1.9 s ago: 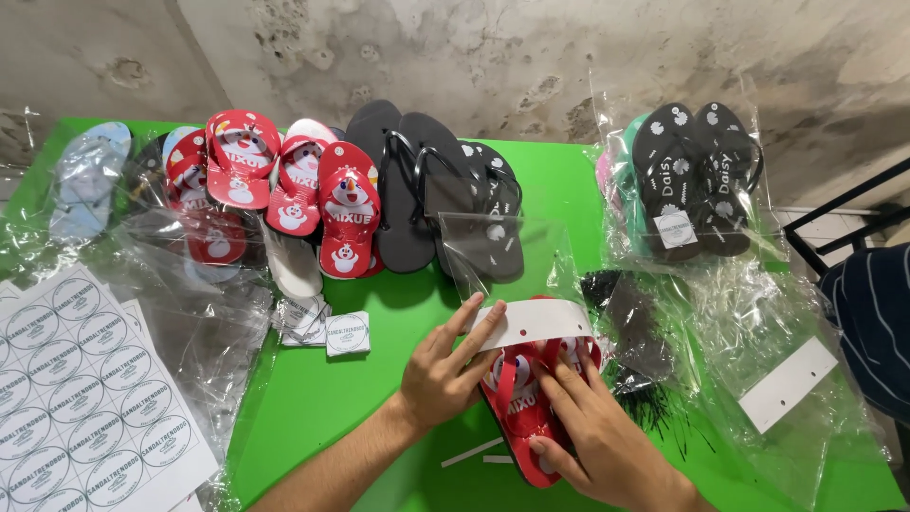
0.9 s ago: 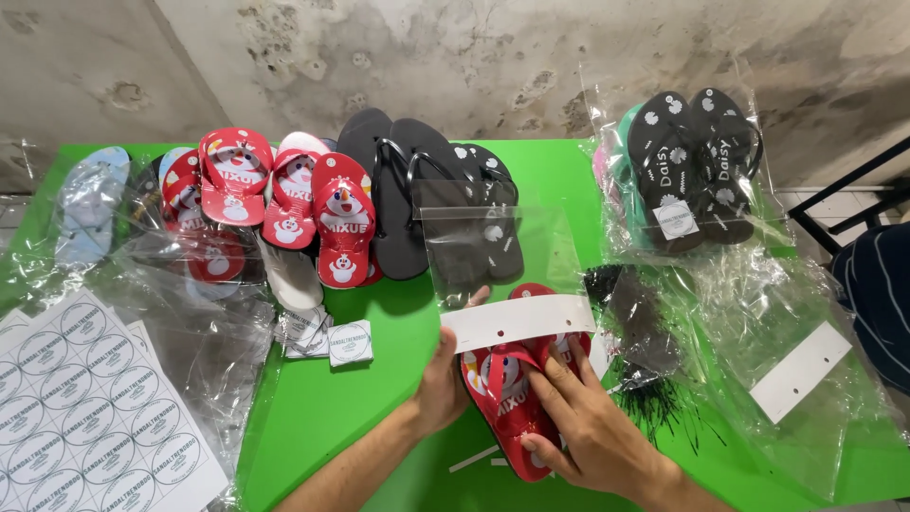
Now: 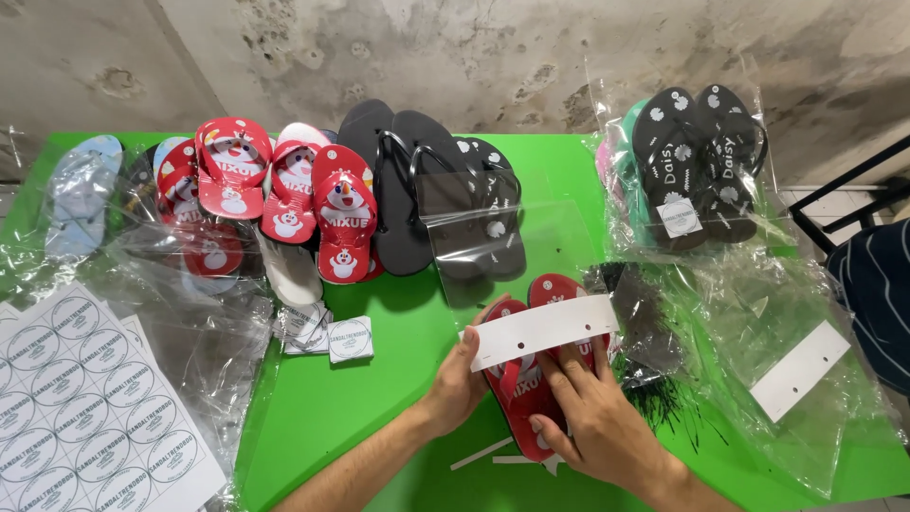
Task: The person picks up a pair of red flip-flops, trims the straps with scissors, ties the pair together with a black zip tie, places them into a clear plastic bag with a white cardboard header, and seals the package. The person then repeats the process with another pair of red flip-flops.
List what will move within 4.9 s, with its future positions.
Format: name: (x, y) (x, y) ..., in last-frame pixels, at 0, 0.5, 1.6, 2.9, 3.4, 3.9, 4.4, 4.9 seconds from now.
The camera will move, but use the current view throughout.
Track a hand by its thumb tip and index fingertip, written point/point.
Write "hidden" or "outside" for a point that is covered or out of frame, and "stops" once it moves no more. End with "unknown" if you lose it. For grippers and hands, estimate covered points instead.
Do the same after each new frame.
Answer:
pair of small red flip-flops: (545, 363) (550, 356) (540, 355) (545, 316) (534, 313) (538, 303) (515, 321) (498, 307)
clear plastic bag with white header: (518, 282) (520, 288) (513, 313) (543, 325) (532, 331) (543, 349) (534, 359) (521, 347)
left hand: (476, 330)/(507, 300) (511, 360)/(530, 342) (520, 392)/(539, 373) (535, 432)/(565, 421) (477, 379)/(507, 394) (536, 439)/(564, 398) (433, 325)/(524, 326) (434, 309)/(502, 296)
right hand: (530, 417)/(540, 351) (540, 406)/(546, 349) (542, 405)/(554, 398) (511, 355)/(537, 294) (501, 364)/(529, 298) (507, 352)/(532, 286) (494, 386)/(506, 315) (527, 434)/(514, 367)

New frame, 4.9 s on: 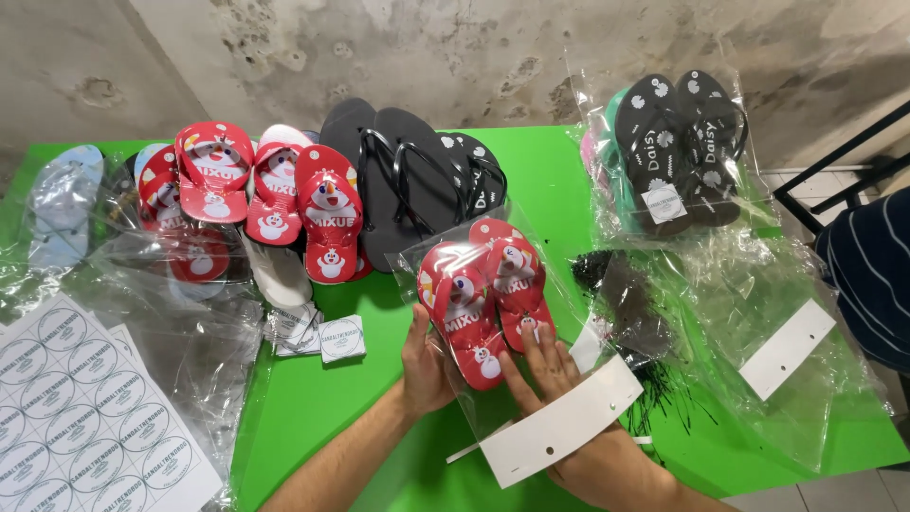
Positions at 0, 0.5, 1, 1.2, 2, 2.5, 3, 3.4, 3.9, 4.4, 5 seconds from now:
pair of small red flip-flops: (485, 300) (487, 301) (507, 303) (510, 306) (508, 300) (529, 305) stops
clear plastic bag with white header: (509, 338) (504, 340) (517, 332) (518, 329) (512, 326) (521, 334) (521, 334) (523, 332) (533, 317) (534, 319) (538, 334)
small square logo label: (341, 338) (341, 338) (341, 338) (341, 338) (341, 332) (376, 295) (570, 339) (591, 364) (540, 416) (528, 376) (521, 343)
left hand: (421, 305)/(490, 289) (441, 294)/(486, 286) (471, 299)/(485, 284) (461, 290)/(491, 291) (435, 289)/(456, 281) (444, 289)/(464, 281) (508, 364)/(483, 330) (501, 431)/(482, 400) (526, 407)/(491, 399) (521, 409)/(494, 416) (534, 449)/(505, 443)
right hand: (518, 423)/(502, 358) outside/(540, 468) (519, 473)/(499, 463) (458, 423)/(432, 417) (355, 325)/(357, 309) (396, 288)/(392, 282) (578, 323)/(569, 321) (600, 350)/(604, 340) (561, 425)/(541, 409) (531, 425)/(534, 426) (523, 388)/(537, 318)

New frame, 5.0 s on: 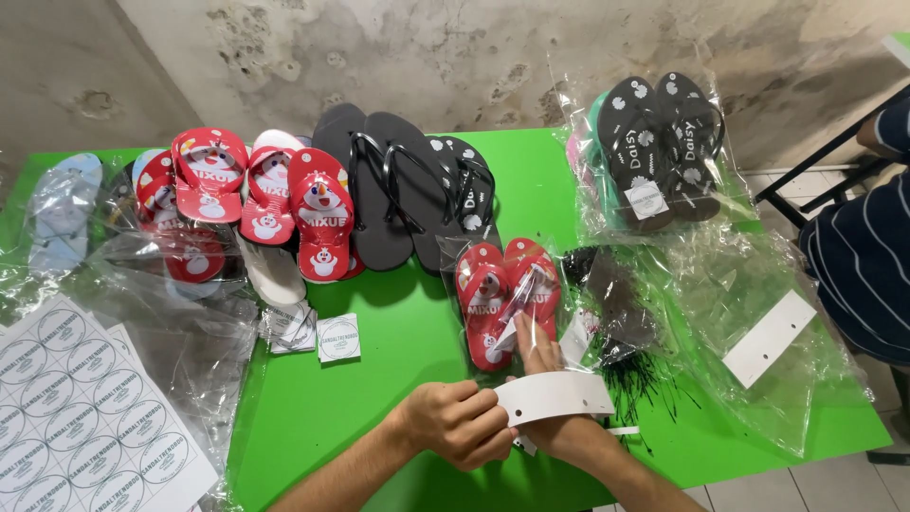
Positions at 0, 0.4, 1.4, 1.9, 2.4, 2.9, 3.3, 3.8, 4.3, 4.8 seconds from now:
pair of small red flip-flops: (508, 300) (508, 300) (508, 300) (508, 300) (508, 300) (508, 300) (508, 300) (514, 301) (508, 286) (513, 272)
small square logo label: (505, 338) (495, 349) (487, 342) (485, 343) (485, 341) (485, 341) (485, 341) (480, 340) (473, 322) (485, 306)
left hand: (513, 437)/(486, 433) (522, 439)/(489, 446) (465, 337)/(447, 355) (456, 313)/(439, 337) (458, 315)/(448, 336) (452, 310)/(441, 333) (454, 327)/(446, 338) (447, 325)/(445, 332) (429, 303)/(436, 306) (457, 339)/(435, 279)
right hand: (508, 383)/(520, 314) (503, 384)/(504, 324) (483, 406)/(480, 343) (509, 411)/(492, 348) (517, 438)/(495, 377) (627, 398)/(602, 393) (582, 337)/(586, 351) (564, 345)/(572, 351) (568, 324)/(577, 330) (582, 327)/(586, 287)

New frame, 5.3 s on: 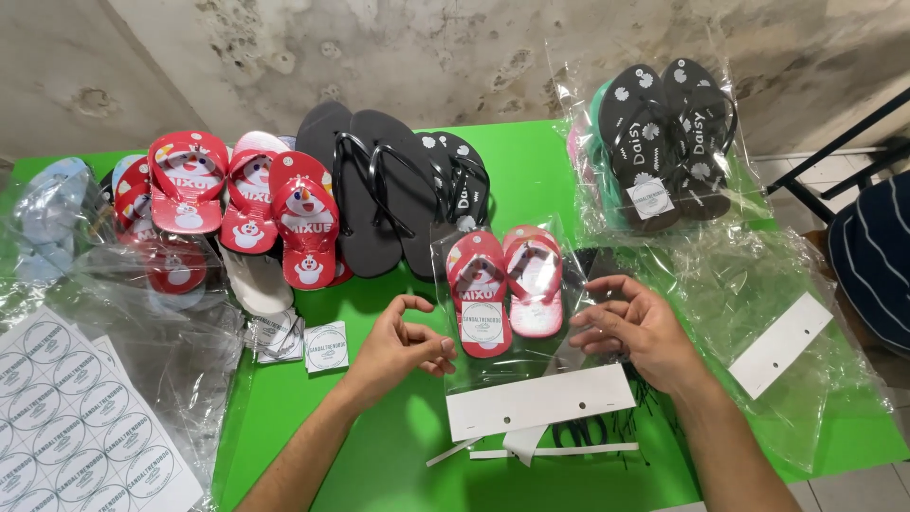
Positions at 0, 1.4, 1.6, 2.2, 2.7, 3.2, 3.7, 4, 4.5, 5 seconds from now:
pair of small red flip-flops: (506, 287) (519, 292) (518, 294) (522, 302) (524, 305) (518, 280) (515, 291) (501, 314) (495, 318) (490, 297)
clear plastic bag with white header: (519, 327) (525, 297) (524, 301) (530, 310) (531, 312) (524, 287) (518, 297) (505, 322) (499, 323) (500, 310)
small square logo label: (482, 323) (485, 306) (488, 311) (495, 323) (495, 319) (487, 319) (497, 348) (492, 377) (497, 377) (509, 356)
left hand: (452, 345)/(432, 310) (454, 347)/(449, 330) (455, 365)/(457, 362) (468, 367)/(448, 352) (442, 358)/(458, 323) (460, 339)/(435, 313) (474, 362)/(464, 309) (432, 314)/(442, 307) (396, 296)/(429, 296) (386, 296)/(408, 300)
right hand: (589, 313)/(588, 287) (577, 327)/(577, 308) (581, 333)/(585, 308) (611, 337)/(599, 312) (585, 332)/(596, 327) (582, 347)/(608, 292) (580, 325)/(583, 283) (572, 336)/(568, 302) (581, 304)/(572, 290) (560, 351)/(564, 281)

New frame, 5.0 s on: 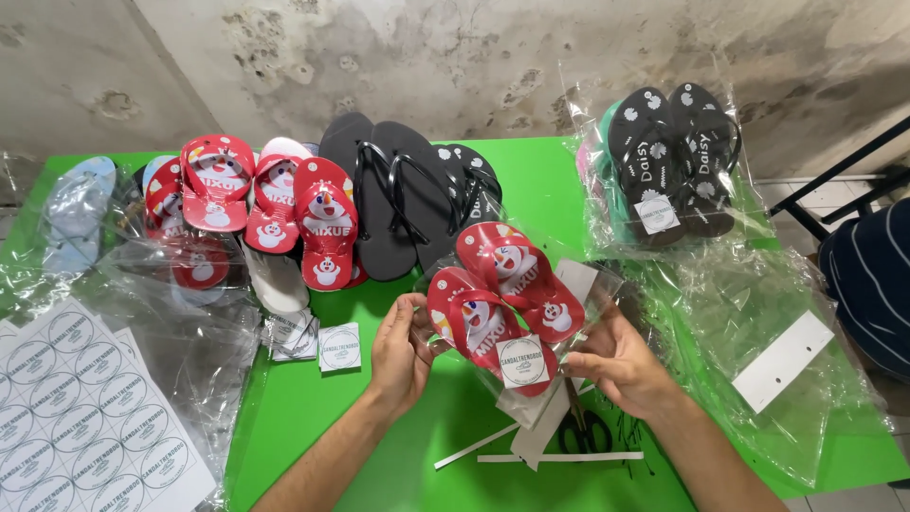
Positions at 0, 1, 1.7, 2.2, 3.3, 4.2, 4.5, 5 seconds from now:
pair of small red flip-flops: (505, 304) (512, 291) (529, 177) (535, 185) stops
clear plastic bag with white header: (515, 316) (519, 301) (533, 191) (540, 194) stops
small square logo label: (522, 361) (538, 340) (510, 207) (518, 206) stops
red Mixue flip-flop: (216, 183) (216, 183) (216, 183) (216, 183) (216, 183) (226, 182) (230, 178) (233, 192)
red Mixue flip-flop: (326, 223) (326, 223) (326, 223) (326, 223) (326, 223) (332, 229) (324, 221) (311, 212)
left hand: (401, 301)/(423, 306) (414, 310)/(449, 290) (431, 318)/(463, 310) (438, 321)/(468, 319) (344, 245)/(325, 194) (324, 223)/(279, 165) (306, 209)/(281, 152) (311, 190)/(277, 156)
right hand: (571, 359)/(575, 292) (562, 347)/(566, 304) (513, 229)/(546, 214) (518, 222)/(548, 216) (551, 423)/(528, 398) (556, 416)/(541, 405) stops

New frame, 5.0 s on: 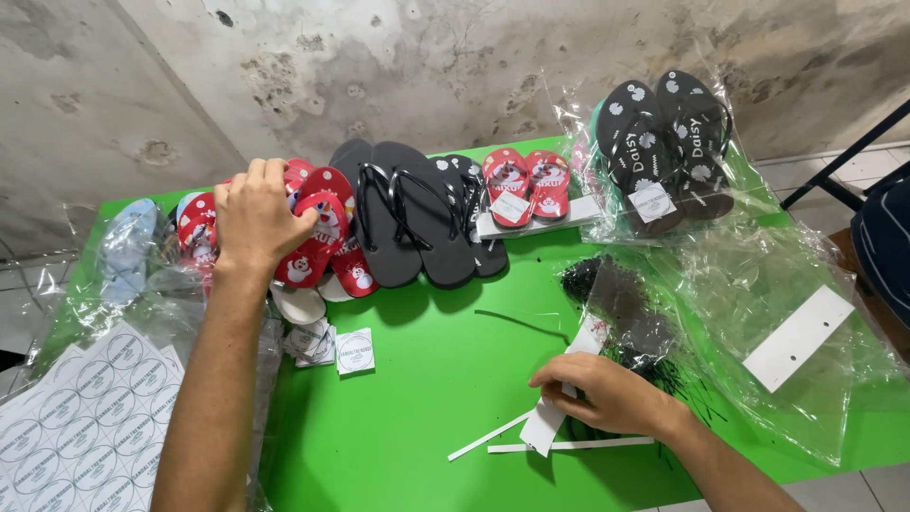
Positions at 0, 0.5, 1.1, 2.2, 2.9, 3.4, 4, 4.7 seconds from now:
red Mixue flip-flop: (245, 216) (209, 192) (216, 149) (463, 368) (448, 326) (432, 329) stops
red Mixue flip-flop: (314, 228) (255, 187) (244, 145) (531, 379) (518, 385) stops
black-handled scissors: (577, 417) (577, 417) (577, 417) (577, 417) (577, 417) (578, 405) (586, 401) (537, 330)
left hand: (312, 208)/(280, 181) (225, 166)/(215, 178) (197, 132)/(207, 130) (481, 361)/(455, 353) (456, 352)/(442, 316) (431, 346)/(452, 313) (435, 348)/(431, 328) (452, 364)/(433, 298)
right hand: (550, 395)/(533, 390) (549, 394)/(534, 389) (548, 396)/(533, 391) (570, 354)/(562, 322) (566, 384)/(564, 375) (580, 425)/(588, 399) (595, 423)/(586, 397) (537, 351)/(531, 322)

